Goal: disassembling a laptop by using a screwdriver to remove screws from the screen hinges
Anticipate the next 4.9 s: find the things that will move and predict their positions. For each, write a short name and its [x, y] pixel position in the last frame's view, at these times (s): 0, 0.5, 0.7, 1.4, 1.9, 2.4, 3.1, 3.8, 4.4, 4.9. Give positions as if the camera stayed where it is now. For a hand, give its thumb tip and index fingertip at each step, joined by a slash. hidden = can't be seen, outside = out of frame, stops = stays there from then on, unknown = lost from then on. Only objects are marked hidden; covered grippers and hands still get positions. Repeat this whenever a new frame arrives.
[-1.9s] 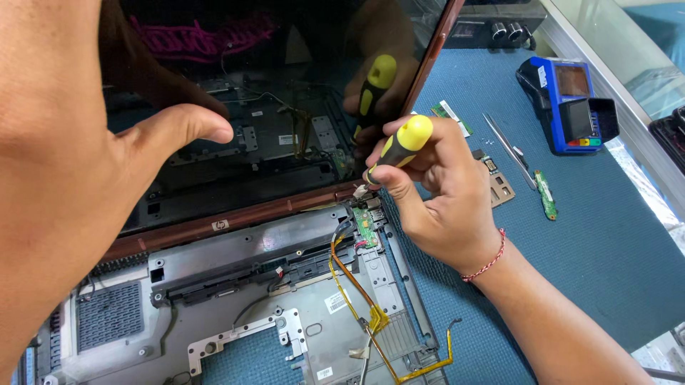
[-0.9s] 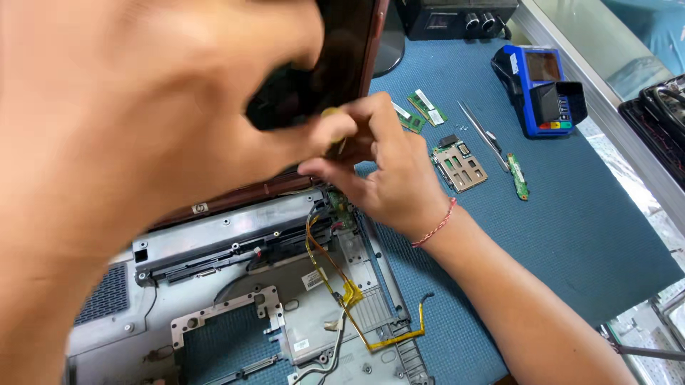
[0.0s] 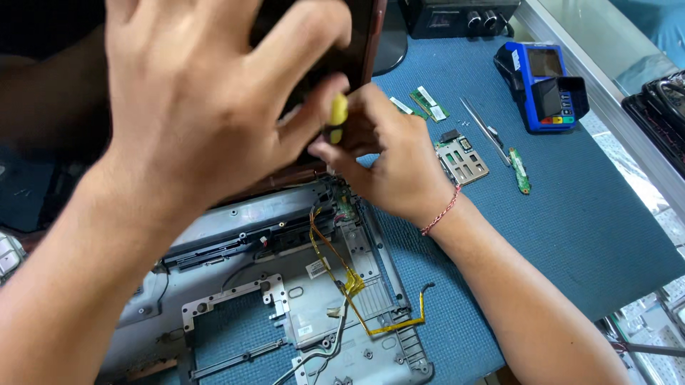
yellow and black screwdriver: [335, 128] [349, 115] [353, 114] [345, 122] [345, 122] [340, 122] [319, 124] [327, 136] [337, 134] [350, 129]
left hand: [333, 60]/[320, 36] [303, 16]/[279, 3] [391, 97]/[360, 83] [363, 128]/[363, 93] [339, 120]/[364, 93] [367, 116]/[360, 95] [323, 111]/[348, 88] [332, 127]/[359, 110] [310, 113]/[375, 77] [347, 122]/[375, 54]
right hand: [314, 152]/[341, 126] [339, 135]/[336, 113] [365, 148]/[354, 123] [343, 169]/[341, 156] [339, 167]/[338, 161] [364, 138]/[374, 143] [300, 165]/[322, 114] [303, 186]/[306, 130] [324, 160]/[321, 125] [321, 161]/[332, 118]

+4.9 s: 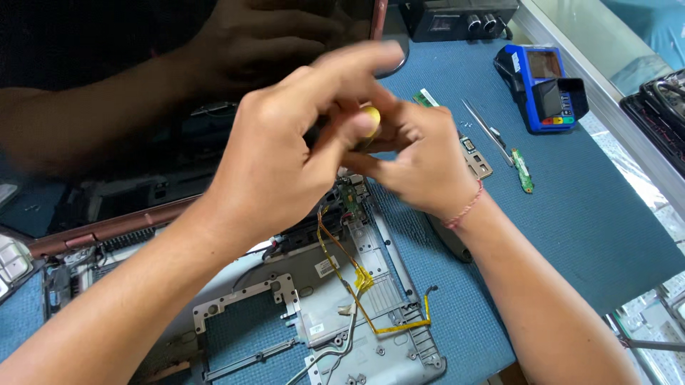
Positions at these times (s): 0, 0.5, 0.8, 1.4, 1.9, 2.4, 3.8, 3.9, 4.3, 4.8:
yellow and black screwdriver: [365, 128] [365, 123] [360, 132] [363, 126] [363, 120] [363, 130] [350, 134] [352, 138] [358, 130] [434, 84]
left hand: [363, 121]/[395, 54] [387, 138]/[382, 29] [346, 105]/[391, 67] [385, 135]/[367, 6] [373, 123]/[372, 31] [371, 124]/[362, 21] [336, 124]/[369, 67] [330, 120]/[382, 73] [369, 137]/[383, 79] [334, 140]/[372, 111]
right hand: [335, 160]/[344, 118] [339, 153]/[382, 151] [351, 166]/[357, 147] [333, 156]/[379, 139] [333, 156]/[386, 137] [332, 160]/[368, 125] [342, 165]/[347, 141] [343, 161]/[348, 136] [331, 157]/[363, 148] [409, 96]/[416, 52]

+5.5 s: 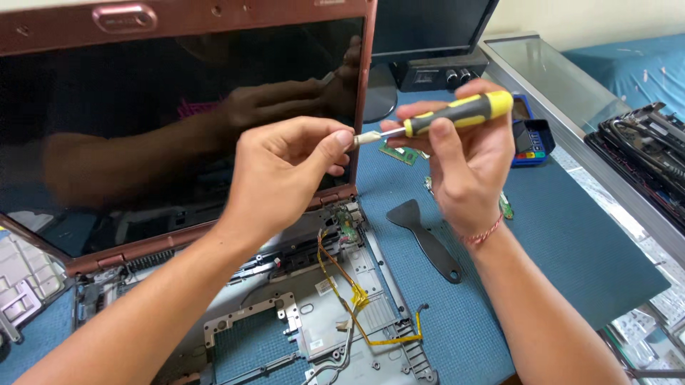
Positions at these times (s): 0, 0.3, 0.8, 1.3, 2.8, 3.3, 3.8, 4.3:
yellow and black screwdriver: [439, 119] [472, 126] [461, 130] [456, 139] [492, 110] [286, 213] [63, 200] hidden
laptop screen with reddish-brown bezel: [182, 134] [182, 134] [182, 134] [182, 134] [197, 131] [211, 118] [221, 108] [230, 99]
left hand: [349, 138]/[353, 135] [339, 131]/[350, 131] [347, 133]/[358, 140] [355, 140]/[358, 144] [211, 29]/[109, 17] unknown
right hand: [439, 121]/[456, 99] [470, 125]/[502, 105] [453, 129]/[487, 113] [448, 142]/[484, 129] [503, 110]/[515, 92] [275, 231]/[285, 186] [48, 225]/[62, 163] [135, 217]/[134, 180]

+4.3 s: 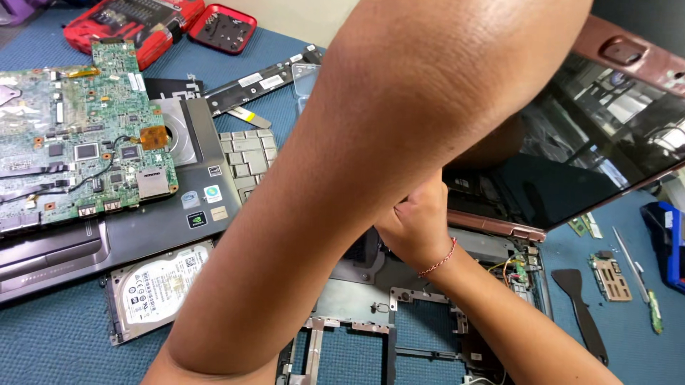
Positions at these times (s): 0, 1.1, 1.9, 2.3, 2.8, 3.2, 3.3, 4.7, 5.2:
yellow and black screwdriver: hidden hidden [374, 176] [371, 175] [366, 173] [368, 170] [369, 180] [366, 187] [370, 182]
laptop screen with reddish-brown bezel: [535, 134] [498, 150] stops
left hand: [372, 92]/[355, 54] [530, 123]/[572, 31] [386, 170]/[406, 143] [389, 165]/[395, 109] [404, 188]/[401, 134] [394, 186]/[393, 107] [388, 175]/[400, 128] [378, 174]/[411, 131] [364, 175]/[411, 165]
right hand: [381, 183]/[404, 155] [362, 184]/[394, 199] [350, 197]/[353, 183] [348, 198]/[357, 178] [340, 200]/[367, 183] [339, 198]/[362, 190] [346, 196]/[362, 173] [341, 202]/[375, 197] [344, 203]/[353, 183]

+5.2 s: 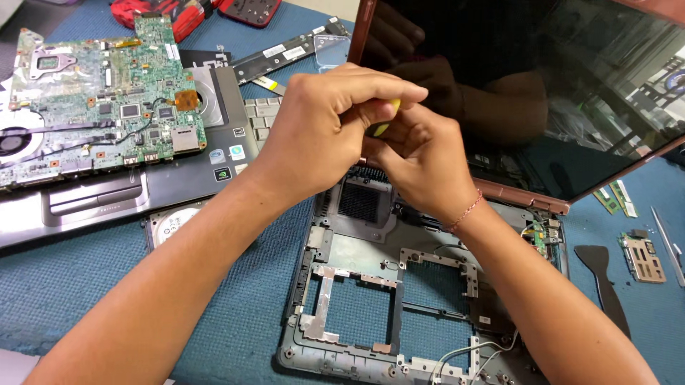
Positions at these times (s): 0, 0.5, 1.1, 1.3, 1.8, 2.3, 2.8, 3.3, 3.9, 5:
yellow and black screwdriver: [382, 120] [374, 123] [378, 111] [382, 112] [381, 111] [387, 106] [376, 115] [386, 107] [383, 123] [387, 102]
left hand: [376, 109]/[419, 95] [386, 102]/[403, 95] [395, 101]/[400, 59] [397, 97]/[405, 69] [391, 102]/[406, 80] [408, 107]/[409, 70] [375, 92]/[416, 76] [409, 106]/[404, 90] [354, 112]/[425, 101] [409, 106]/[390, 92]
right hand: [360, 146]/[368, 125] [355, 145]/[360, 115] [363, 135]/[378, 125] [366, 136]/[366, 127] [369, 128]/[389, 125] [360, 138]/[380, 128] [358, 140]/[373, 117] [371, 138]/[376, 131] [378, 137]/[378, 131] [352, 145]/[381, 111]

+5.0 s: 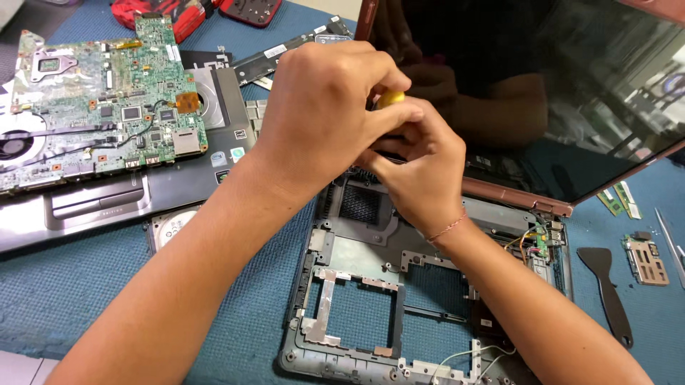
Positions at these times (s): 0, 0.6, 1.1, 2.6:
yellow and black screwdriver: [390, 103] [391, 109] [401, 111] [420, 113]
left hand: [412, 106]/[393, 92] [417, 116]/[384, 100] [418, 122]/[411, 97] [353, 108]/[368, 69]
right hand: [354, 145]/[384, 111] [361, 148]/[375, 108] [362, 149]/[372, 117] [397, 128]/[426, 87]

